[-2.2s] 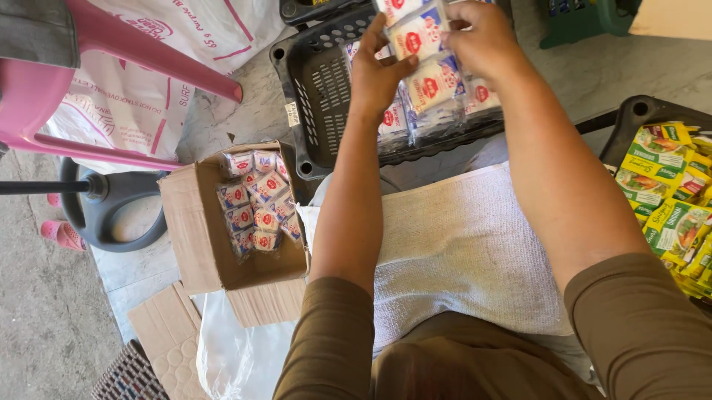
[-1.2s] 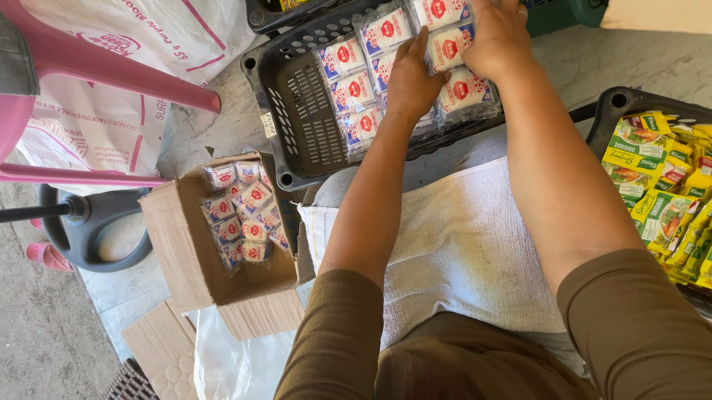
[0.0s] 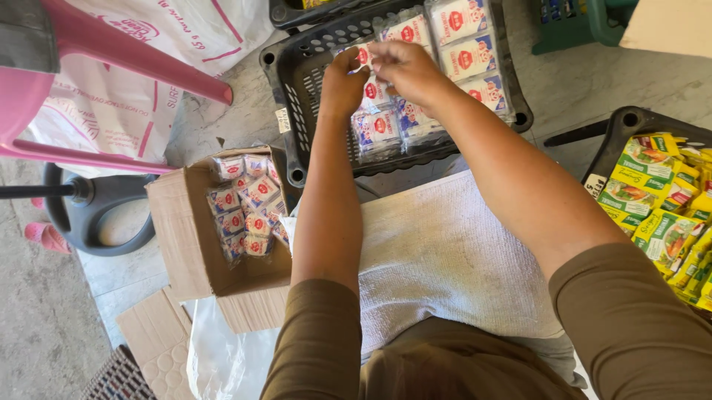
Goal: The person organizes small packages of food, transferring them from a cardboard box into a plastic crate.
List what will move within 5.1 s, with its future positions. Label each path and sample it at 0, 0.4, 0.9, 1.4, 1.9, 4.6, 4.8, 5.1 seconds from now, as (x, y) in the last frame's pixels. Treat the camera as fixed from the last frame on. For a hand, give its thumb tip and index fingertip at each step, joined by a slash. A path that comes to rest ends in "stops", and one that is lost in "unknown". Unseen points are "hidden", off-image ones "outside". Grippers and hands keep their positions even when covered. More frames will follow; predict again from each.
bundle of white Ajinomoto sachet strips: (370, 91) (371, 90) (369, 91) (349, 69) (415, 63) (435, 59) stops
left hand: (366, 67)/(356, 45) (361, 99)/(353, 100) (370, 104)/(347, 91) (346, 87)/(335, 72) (409, 81)/(399, 69) (421, 93)/(408, 46) stops
right hand: (375, 65)/(368, 45) (348, 75)/(360, 70) (348, 79)/(345, 80) (365, 68)/(366, 49) (425, 50)/(434, 33) unknown

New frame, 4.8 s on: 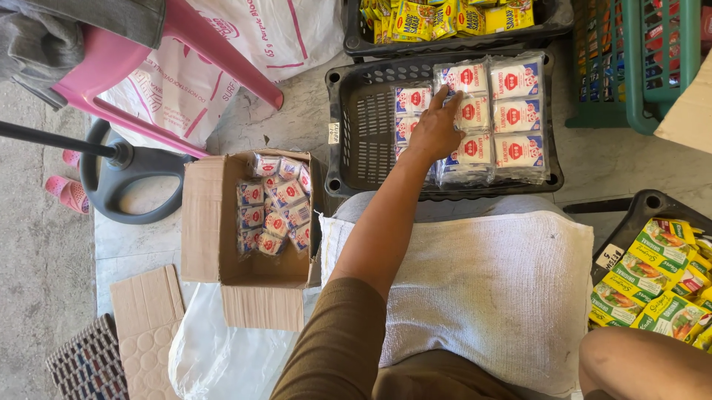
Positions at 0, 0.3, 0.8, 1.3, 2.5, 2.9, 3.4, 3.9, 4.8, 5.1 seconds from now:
bundle of white Ajinomoto sachet strips: (293, 200) (293, 200) (293, 200) (298, 199) (284, 189) (357, 114) (460, 90) (437, 106) (443, 123) (438, 125)
left hand: (462, 136)/(460, 92) (462, 136)/(460, 90) (369, 82)/(365, 85) (289, 209)/(288, 200) (281, 206)/(277, 193) (336, 143)/(336, 118) (449, 70)/(447, 60) (423, 98)/(416, 83) (424, 120)/(420, 100) (425, 123)/(406, 98)
right hand: outside outside/(704, 155) (461, 179)/(440, 185) (285, 189)/(287, 194) (291, 183)/(287, 185) (366, 118)/(367, 87) (454, 99)/(443, 98) (444, 107)/(434, 101) (434, 127)/(428, 130) (457, 105)/(454, 94)

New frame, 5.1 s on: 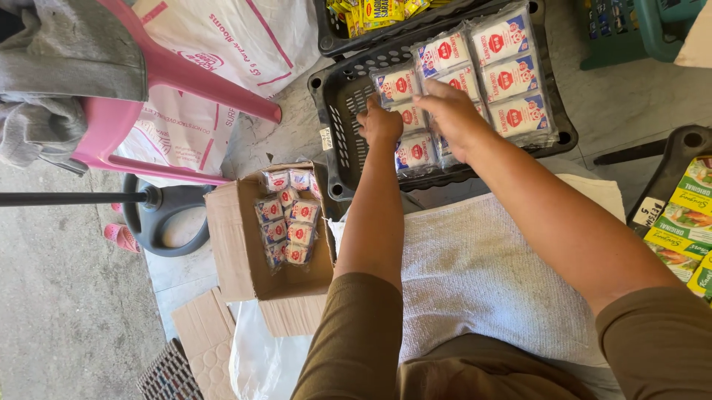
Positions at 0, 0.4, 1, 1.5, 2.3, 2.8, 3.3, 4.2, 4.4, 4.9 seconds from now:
bundle of white Ajinomoto sachet strips: (300, 233) (300, 233) (300, 233) (300, 233) (300, 233) (300, 233) (300, 233) (289, 217) (306, 217) (271, 215)
left hand: (397, 117)/(373, 95) (394, 117)/(370, 99) (392, 121)/(374, 97) (395, 120)/(371, 92) (471, 119)/(436, 66) (469, 119)/(443, 64) (414, 82)/(388, 54) (299, 225)/(277, 217) (312, 222)/(300, 222) (269, 219)/(260, 210)
right hand: (413, 101)/(412, 85) (427, 88)/(427, 75) (431, 89)/(437, 74) (432, 84)/(440, 66) (507, 67)/(496, 36) (482, 95)/(484, 50) (418, 82)/(411, 61) (290, 213)/(308, 214) (288, 213)/(302, 215) (276, 222)/(276, 217)

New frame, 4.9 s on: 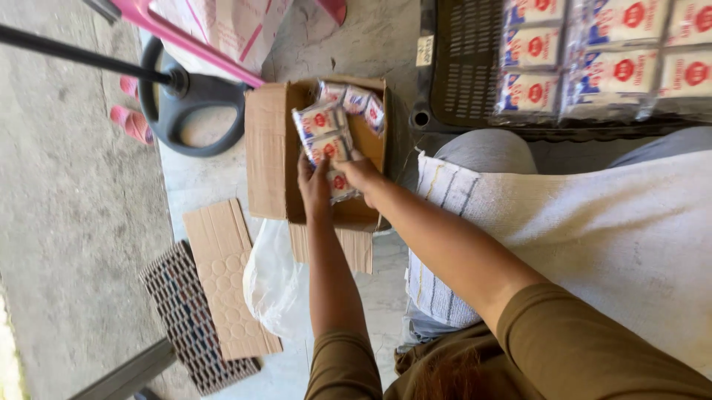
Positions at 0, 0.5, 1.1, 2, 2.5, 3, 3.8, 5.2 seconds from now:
bundle of white Ajinomoto sachet strips: (328, 150) (372, 53) (560, 4) (525, 41) (533, 47) (525, 50) (541, 45) (541, 45)
left hand: (324, 155)/(312, 143) (345, 70)/(326, 39) outside (509, 27)/(501, 13) (517, 37)/(490, 17) (516, 41)/(487, 16) (534, 114)/(531, 32) (319, 190)/(296, 183)
right hand: (336, 160)/(332, 154) (404, 112)/(394, 44) (588, 62)/(585, 15) (563, 65)/(548, 61) (577, 67)/(554, 51) (559, 67)/(550, 51) (653, 11)/outside (350, 165)/(361, 153)

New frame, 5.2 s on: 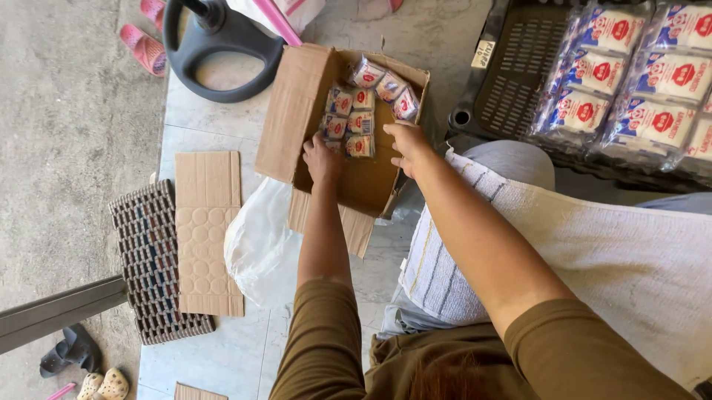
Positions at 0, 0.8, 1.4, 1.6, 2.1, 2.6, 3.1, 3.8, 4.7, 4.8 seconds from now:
bundle of white Ajinomoto sachet strips: (334, 127) (335, 121) (351, 109) (359, 112) (384, 73) outside (586, 25) (564, 41) (553, 46) (552, 49)
left hand: (339, 147)/(318, 133) (335, 135)/(322, 128) (343, 133)/(332, 129) (354, 123)/(350, 116) (379, 97)/(363, 73) (625, 18)/outside (569, 42)/(567, 9) (555, 58)/(535, 22) (536, 92)/(540, 59) (537, 97)/(543, 61)
right hand: (385, 127)/(394, 120) (377, 122)/(387, 117) (373, 120)/(381, 116) (376, 122)/(372, 118) (400, 105)/(405, 65) (640, 45)/outside (615, 63)/(600, 43) (597, 78)/(591, 46) (574, 83)/(563, 73) (575, 84)/(558, 75)

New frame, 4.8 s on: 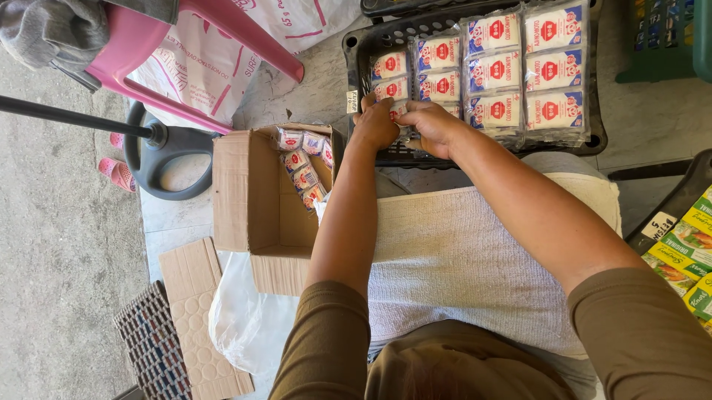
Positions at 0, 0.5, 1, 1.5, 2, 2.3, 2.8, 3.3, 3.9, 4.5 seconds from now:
bundle of white Ajinomoto sachet strips: (305, 178) (305, 178) (305, 178) (305, 178) (305, 178) (305, 178) (319, 175) (315, 182) (313, 185) (307, 203)
left hand: (393, 129)/(390, 101) (394, 130)/(393, 111) (396, 129)/(392, 111) (406, 122)/(401, 101) (364, 65)/(363, 58) (284, 110)/(278, 114) (324, 198)/(322, 194) (333, 198)/(301, 196) (323, 197)/(295, 186) (289, 204)/(288, 190)
right hand: (397, 116)/(390, 112) (396, 119)/(390, 113) (395, 118)/(390, 110) (397, 109)/(385, 99) (421, 93)/(408, 87) (408, 107)/(397, 102) (295, 204)/(293, 197) (327, 210)/(326, 208) (324, 202)/(320, 203) (320, 201)/(316, 200)

